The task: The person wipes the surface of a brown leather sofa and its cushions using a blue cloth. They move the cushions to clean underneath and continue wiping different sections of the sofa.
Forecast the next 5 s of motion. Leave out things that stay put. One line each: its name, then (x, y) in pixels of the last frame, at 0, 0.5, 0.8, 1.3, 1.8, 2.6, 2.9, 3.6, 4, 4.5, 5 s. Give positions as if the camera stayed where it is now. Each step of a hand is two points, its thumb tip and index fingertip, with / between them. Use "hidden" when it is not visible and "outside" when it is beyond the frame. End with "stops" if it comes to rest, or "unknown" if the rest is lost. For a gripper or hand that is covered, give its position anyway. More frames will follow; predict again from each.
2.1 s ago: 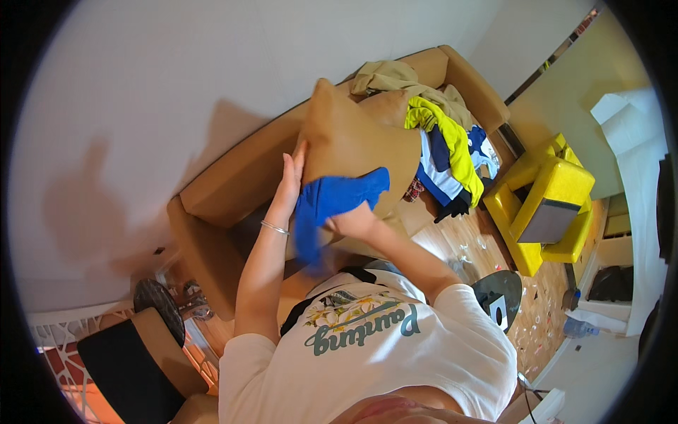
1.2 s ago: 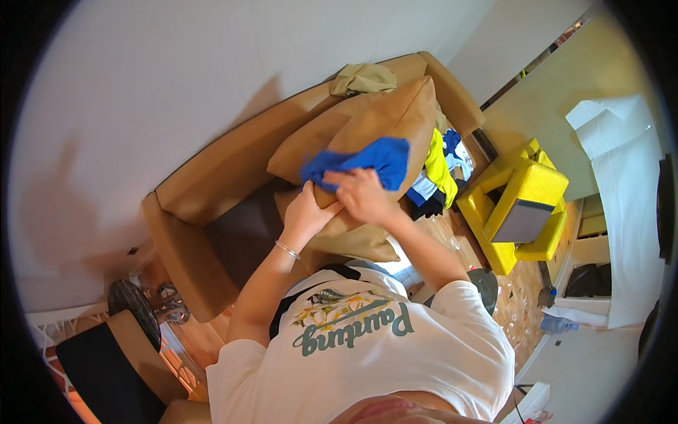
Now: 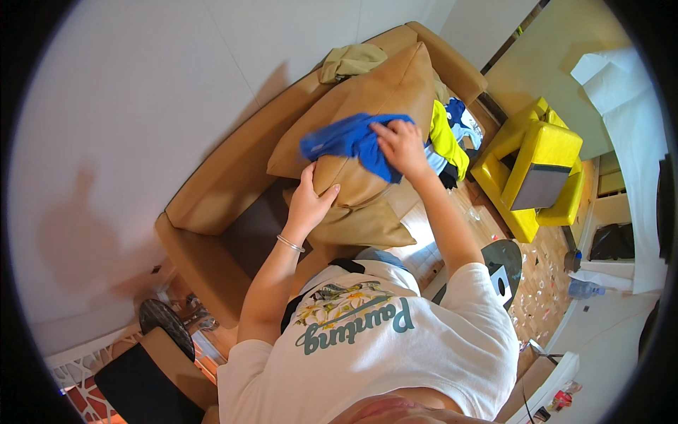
blue cloth: (355, 139) (361, 146) (379, 120) (359, 155) (388, 152) (407, 165) (438, 135) (431, 136) (371, 166) (354, 167) (396, 152)
brown leather cushion: (376, 127) (378, 120) (377, 122) (384, 120) (414, 120) (419, 128) (410, 135) (399, 136) (395, 125) (381, 119) (369, 120)
left hand: (339, 187)/(315, 164) (336, 181)/(317, 162) (336, 181)/(320, 163) (336, 181)/(321, 166) (372, 181)/(363, 161) (372, 187)/(363, 173) (367, 192)/(356, 174) (347, 192)/(339, 177) (339, 186)/(329, 171) (335, 183)/(317, 155) (326, 177)/(307, 159)
right hand: (380, 142)/(374, 128) (353, 194)/(355, 176) (388, 146)/(390, 136) (344, 188)/(355, 190) (367, 189)/(377, 183) (376, 187)/(384, 182) (415, 150)/(421, 137) (405, 154)/(417, 140) (355, 197)/(353, 178) (344, 184)/(354, 163) (377, 162)/(388, 150)

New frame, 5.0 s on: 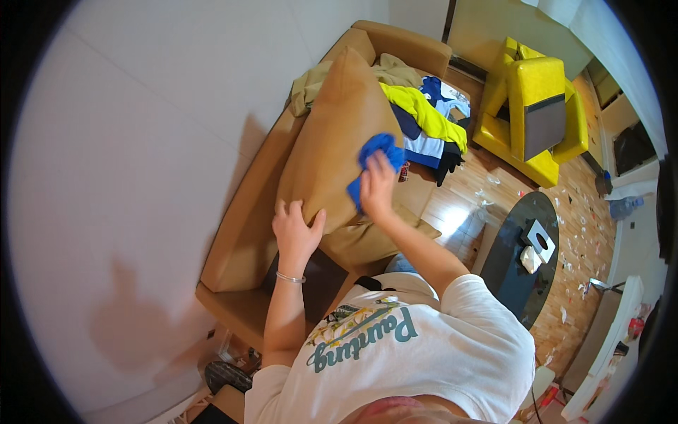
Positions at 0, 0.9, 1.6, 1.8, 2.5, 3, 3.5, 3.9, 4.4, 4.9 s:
blue cloth: (379, 159) (387, 119) (373, 119) (368, 108) (371, 106) (344, 188) (344, 216) (376, 208) (386, 166) (339, 129)
brown leather cushion: (340, 140) (362, 138) (362, 152) (364, 149) (352, 154) (336, 155) (329, 167) (345, 152) (351, 146) (322, 184)
left hand: (322, 208)/(299, 198) (354, 219)/(331, 196) (346, 233)/(331, 212) (350, 234)/(331, 211) (343, 226)/(317, 204) (312, 235)/(290, 216) (305, 237)/(276, 223) (339, 225)/(298, 197) (340, 211)/(309, 188) (326, 260)/(294, 243)
right hand: (366, 175)/(370, 160) (369, 141)/(370, 124) (368, 119)/(368, 106) (360, 146)/(361, 124) (368, 120)/(363, 107) (347, 211)/(340, 198) (327, 240)/(332, 221) (371, 207)/(376, 203) (366, 186)/(368, 175) (312, 114)/(317, 124)

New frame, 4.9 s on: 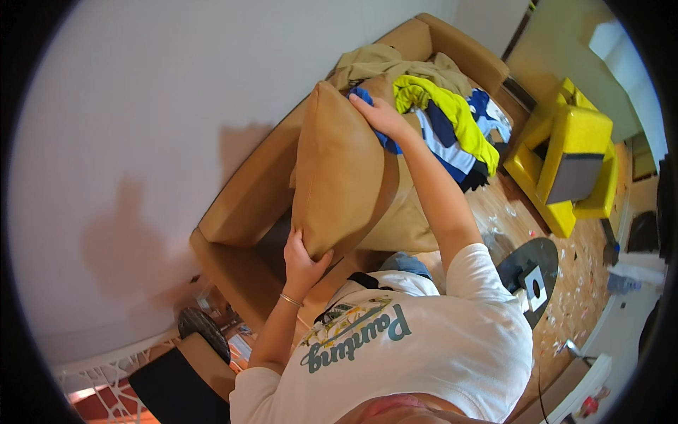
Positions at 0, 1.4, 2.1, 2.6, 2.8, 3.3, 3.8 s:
blue cloth: (374, 119) (365, 179) (401, 196) (334, 187) (336, 196) (423, 211) (347, 175)
brown leather cushion: (341, 170) (360, 219) (385, 203) (375, 209) (371, 212) (360, 213) (368, 215)
left hand: (325, 246)/(297, 220) (315, 217)/(314, 226) (324, 200)/(326, 205) (311, 228)/(307, 232) (305, 229)/(299, 233) (349, 223)/(326, 200) (346, 232)/(332, 208)
right hand: (350, 97)/(353, 107) (360, 232)/(362, 185) (381, 210)/(383, 201) (317, 216)/(318, 209) (319, 223)/(319, 213) (408, 193)/(412, 193) (327, 195)/(325, 183)

